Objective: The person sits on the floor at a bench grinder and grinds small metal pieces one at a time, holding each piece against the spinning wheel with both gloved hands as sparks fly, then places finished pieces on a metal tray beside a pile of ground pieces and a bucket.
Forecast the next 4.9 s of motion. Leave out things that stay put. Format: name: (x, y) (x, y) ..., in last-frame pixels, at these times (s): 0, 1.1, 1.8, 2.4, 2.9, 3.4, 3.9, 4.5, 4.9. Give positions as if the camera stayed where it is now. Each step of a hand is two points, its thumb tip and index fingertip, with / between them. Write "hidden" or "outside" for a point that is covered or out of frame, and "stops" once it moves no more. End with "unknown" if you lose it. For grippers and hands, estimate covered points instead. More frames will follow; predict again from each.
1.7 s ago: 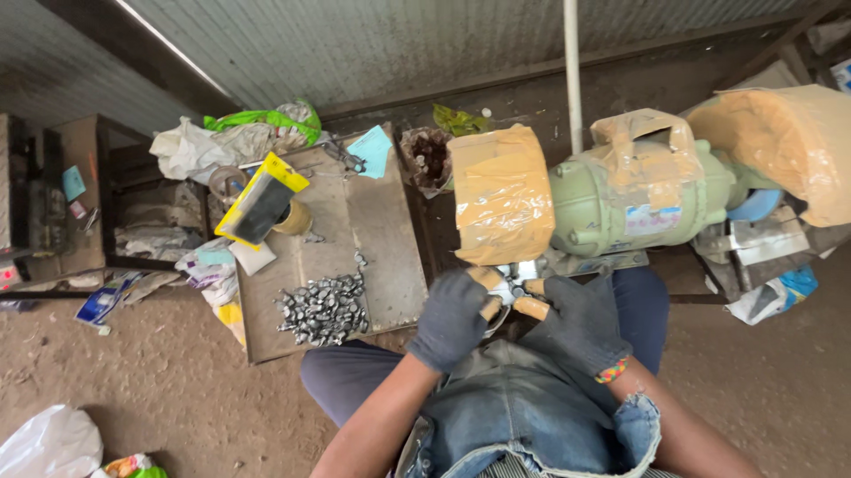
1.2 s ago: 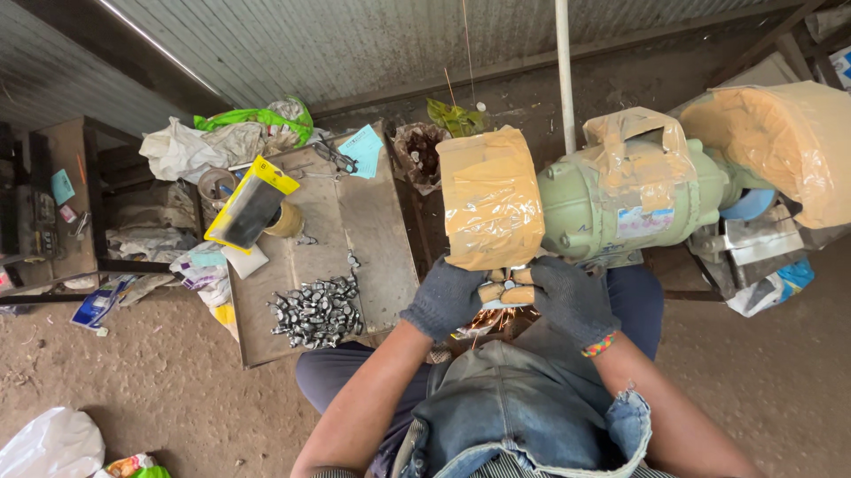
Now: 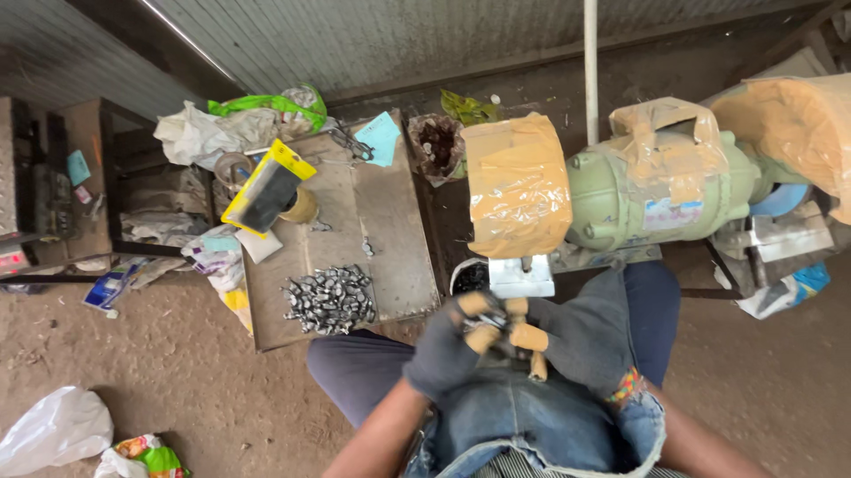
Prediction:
small metal piece: (497, 323) (523, 320) hidden hidden hidden hidden hidden hidden hidden
small metal piece: hidden hidden hidden hidden hidden hidden (523, 315) (521, 271) (512, 324)
left hand: (499, 327)/(503, 309) (512, 332)/(514, 313) (451, 283)/(442, 263) (514, 278)/(513, 257) (511, 286)/(511, 270) (368, 281)/(368, 270) (506, 307)/(510, 292) (510, 277)/(510, 259) (489, 335)/(486, 311)
right hand: (518, 338)/(510, 332) (527, 330)/(535, 309) (510, 351)/(516, 316) (527, 291)/(536, 272) (529, 291)/(533, 273) (525, 334)/(529, 319) (519, 332)/(523, 307) (534, 277)/(532, 257) (529, 339)/(525, 320)

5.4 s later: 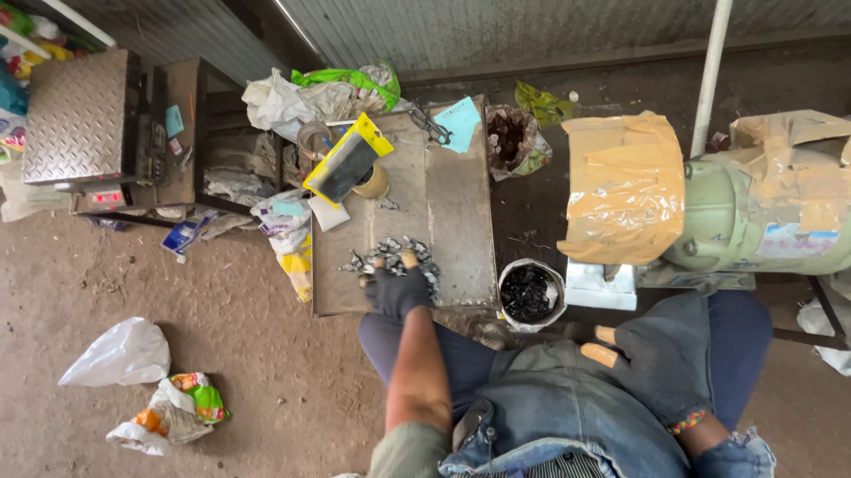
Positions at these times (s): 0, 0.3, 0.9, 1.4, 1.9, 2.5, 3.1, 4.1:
pile of small metal pieces: (396, 266) (438, 252) (459, 263) stops
handful of small metal pieces: hidden hidden hidden hidden (496, 326) (561, 368) hidden hidden
small metal piece: hidden hidden hidden hidden hidden hidden (606, 292) (599, 319)
left hand: (410, 240)/(370, 251) (461, 231)/(429, 236) (411, 189)/(357, 196) (448, 206)/(437, 199) (498, 297)/(506, 256) (566, 337)/(582, 318) (588, 294)/(577, 276) (585, 324)/(575, 302)
right hand: (591, 354)/(603, 336) (584, 352)/(597, 334) (603, 363)/(614, 345) (597, 358)/(603, 341) (549, 362)/(549, 310) (595, 358)/(582, 330) (618, 308)/(622, 292) (601, 331)/(609, 314)

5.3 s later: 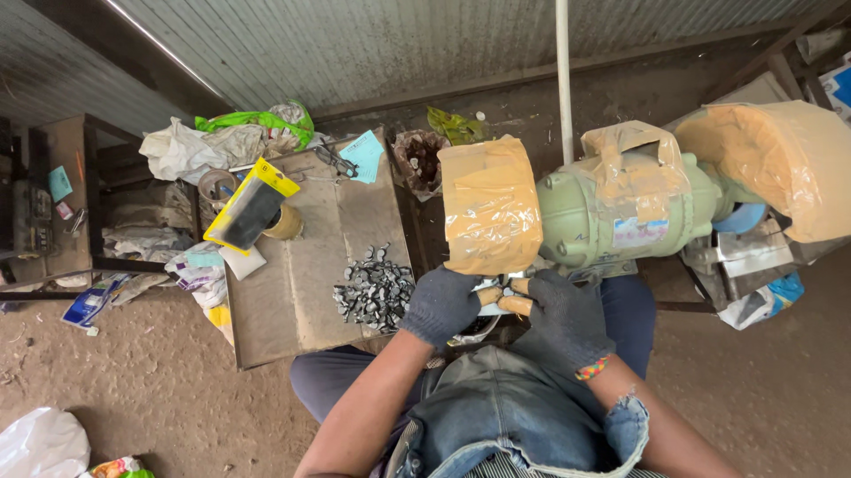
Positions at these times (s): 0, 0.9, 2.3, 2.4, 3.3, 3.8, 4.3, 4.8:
left hand: (487, 291)/(484, 278) (468, 344)/(481, 334) (488, 294)/(490, 277) (492, 299)/(492, 284) (459, 332)/(457, 319) (489, 309)/(472, 283) (490, 292)/(492, 279) (489, 325)/(488, 308)
right hand: (508, 306)/(516, 288) (493, 363)/(485, 339) (517, 304)/(503, 289) (518, 294)/(508, 280) (472, 371)/(465, 334) (515, 314)/(520, 296) (509, 298)/(507, 278) (510, 325)/(511, 308)

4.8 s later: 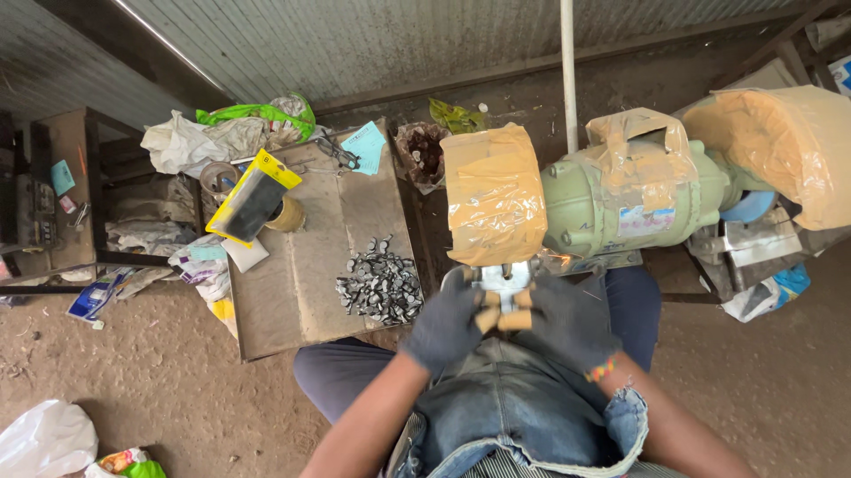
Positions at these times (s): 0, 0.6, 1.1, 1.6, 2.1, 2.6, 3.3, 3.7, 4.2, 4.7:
small metal piece: hidden (509, 307) (510, 280) (508, 292) hidden hidden hidden hidden hidden hidden
small metal piece: hidden hidden hidden hidden hidden (509, 299) (511, 280) (509, 302) hidden hidden
left hand: (493, 316)/(491, 298) (488, 327)/(506, 304) (496, 282)/(498, 262) (492, 326)/(496, 296) (393, 294)/(387, 277) (506, 323)/(510, 297) (493, 288)/(495, 272) (494, 316)/(498, 297) (397, 284)/(393, 256) (435, 308)/(428, 286)
right hand: (514, 316)/(515, 299) (512, 324)/(488, 319) (518, 300)/(506, 283) (513, 311)/(513, 296) (492, 341)/(500, 323) (514, 312)/(510, 298) (514, 290)/(513, 271) (505, 321)/(516, 302) (491, 337)/(495, 318) (481, 351)/(473, 312)

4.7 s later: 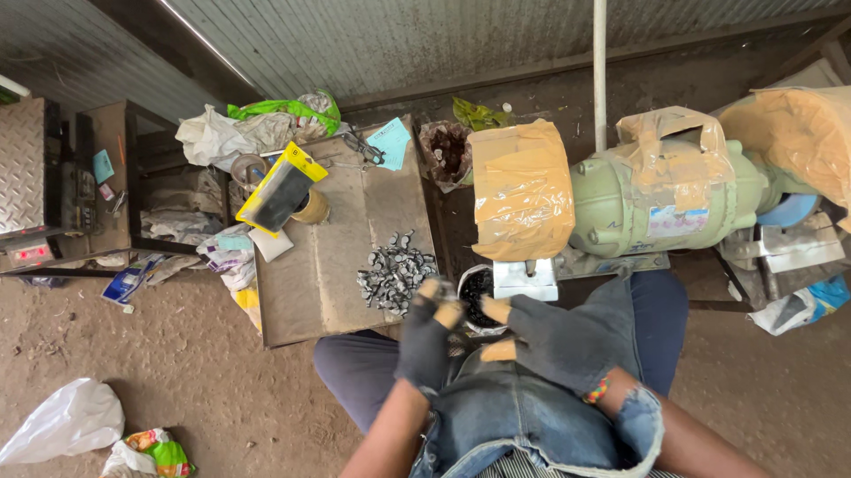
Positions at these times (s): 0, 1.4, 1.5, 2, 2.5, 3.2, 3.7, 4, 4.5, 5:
small metal piece: hidden hidden hidden hidden hidden hidden (538, 292) (533, 278) (524, 275) hidden
left hand: (456, 303)/(449, 282) (489, 326)/(487, 322) (446, 286)/(443, 264) (430, 283)/(429, 260) (438, 279)/(446, 254) (437, 286)/(434, 286) (514, 298)/(502, 274) (515, 280)/(518, 263) (507, 285)/(509, 273) (423, 295)/(425, 269)
right hand: (502, 349)/(494, 309) (528, 341)/(535, 326) (521, 339)/(529, 324) (515, 341)/(521, 325) (532, 338)/(539, 327) (494, 354)/(494, 310) (537, 310)/(545, 290) (534, 292)/(542, 275) (533, 287)/(535, 267) (517, 338)/(526, 321)

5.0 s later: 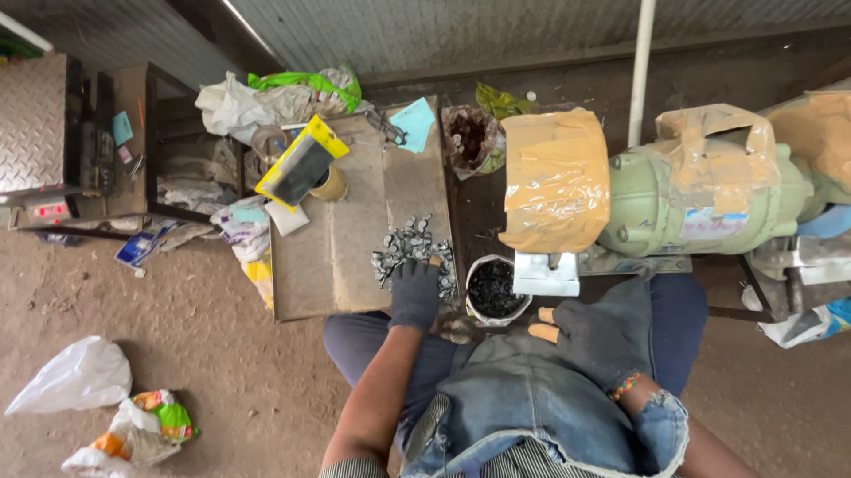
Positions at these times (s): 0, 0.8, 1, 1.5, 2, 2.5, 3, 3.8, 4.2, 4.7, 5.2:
small metal piece: hidden (554, 272) (550, 272) (537, 322) hidden hidden hidden hidden hidden hidden hidden
small metal piece: hidden hidden hidden hidden hidden hidden hidden hidden (473, 288) (550, 274) (551, 274)
left hand: (437, 281)/(441, 255) (542, 276)/(540, 259) (531, 274)/(537, 260) (522, 334)/(529, 321) (446, 264)/(443, 255) (533, 283)/(521, 259) (527, 278)/(533, 262) (423, 286)/(427, 258) (472, 288)/(479, 268) (536, 285)/(528, 261) (536, 280)/(536, 262)
right hand: (531, 332)/(541, 315) (558, 290)/(555, 276) (559, 286)/(558, 267) (549, 334)/(553, 319) (523, 337)/(530, 313) (556, 296)/(569, 283) (563, 285)/(563, 269) (532, 333)/(540, 317) (529, 327)/(520, 310) (550, 294)/(564, 277) (564, 280)/(558, 262)

